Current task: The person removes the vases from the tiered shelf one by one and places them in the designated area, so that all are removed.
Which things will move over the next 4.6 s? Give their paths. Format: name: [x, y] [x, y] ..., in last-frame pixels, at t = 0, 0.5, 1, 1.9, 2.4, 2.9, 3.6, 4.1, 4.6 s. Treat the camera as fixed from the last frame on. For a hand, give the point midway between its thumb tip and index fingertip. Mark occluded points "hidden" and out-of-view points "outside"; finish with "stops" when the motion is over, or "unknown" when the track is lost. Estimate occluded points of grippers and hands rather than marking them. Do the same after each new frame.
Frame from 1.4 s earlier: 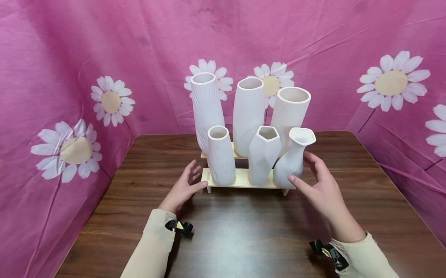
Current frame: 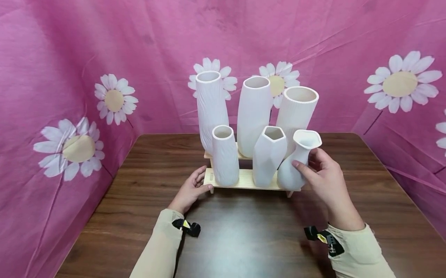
white curved vase with flared rim: [296, 164] [300, 164] [311, 162] [325, 160] [331, 159] [335, 159] [339, 158] [340, 159] [343, 157]
right hand: [304, 158] [308, 157] [320, 154] [336, 150] [342, 149] [346, 148] [351, 148] [353, 147] [355, 146]

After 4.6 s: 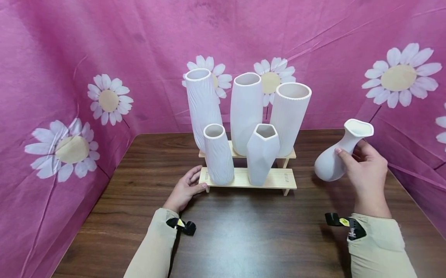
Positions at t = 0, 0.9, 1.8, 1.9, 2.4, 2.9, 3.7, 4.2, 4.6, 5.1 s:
white curved vase with flared rim: [339, 154] [355, 154] [364, 155] stops
right hand: [351, 143] [370, 143] [378, 145] [378, 145] [378, 145] [378, 145] [379, 147] [380, 147] [389, 144] [406, 140]

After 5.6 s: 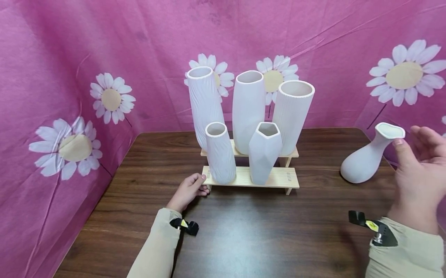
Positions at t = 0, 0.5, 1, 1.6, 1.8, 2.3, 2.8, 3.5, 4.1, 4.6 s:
right hand: [416, 134] [361, 140] [332, 145] [306, 151] [304, 151] [303, 152] [303, 152] [303, 151] [303, 152] [309, 149]

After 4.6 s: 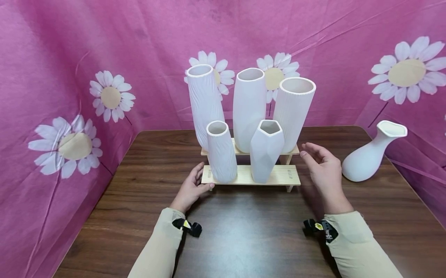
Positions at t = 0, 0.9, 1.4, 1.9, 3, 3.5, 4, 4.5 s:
white faceted vase: [267, 151] [267, 151] [267, 151] [267, 151] [266, 152] [267, 154] [281, 154] [294, 156]
right hand: [311, 147] [294, 153] [285, 161] [277, 166] [267, 167] [269, 170] [280, 173] [292, 175]

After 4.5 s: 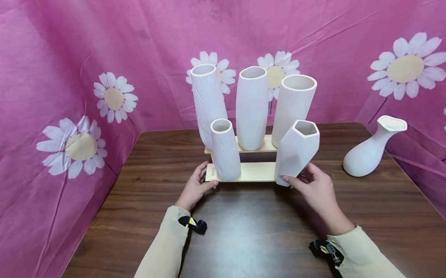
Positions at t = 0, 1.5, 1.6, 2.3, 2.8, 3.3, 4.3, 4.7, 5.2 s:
white faceted vase: [296, 153] [342, 154] [345, 153] [362, 154] [368, 156] [374, 158] [382, 162] [387, 163] [391, 164]
right hand: [295, 171] [334, 173] [336, 173] [350, 172] [359, 174] [366, 177] [375, 182] [379, 183] [381, 183]

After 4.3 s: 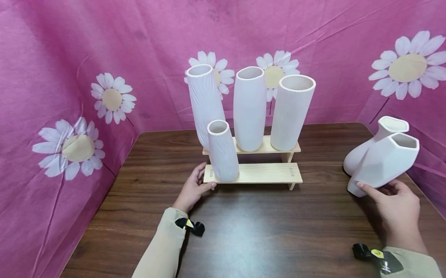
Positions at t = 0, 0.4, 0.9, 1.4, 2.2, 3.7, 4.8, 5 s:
white faceted vase: [383, 164] [389, 165] [393, 165] stops
right hand: [376, 183] [380, 185] [382, 185] [383, 184] [383, 184] [393, 179] [405, 174] [406, 174]

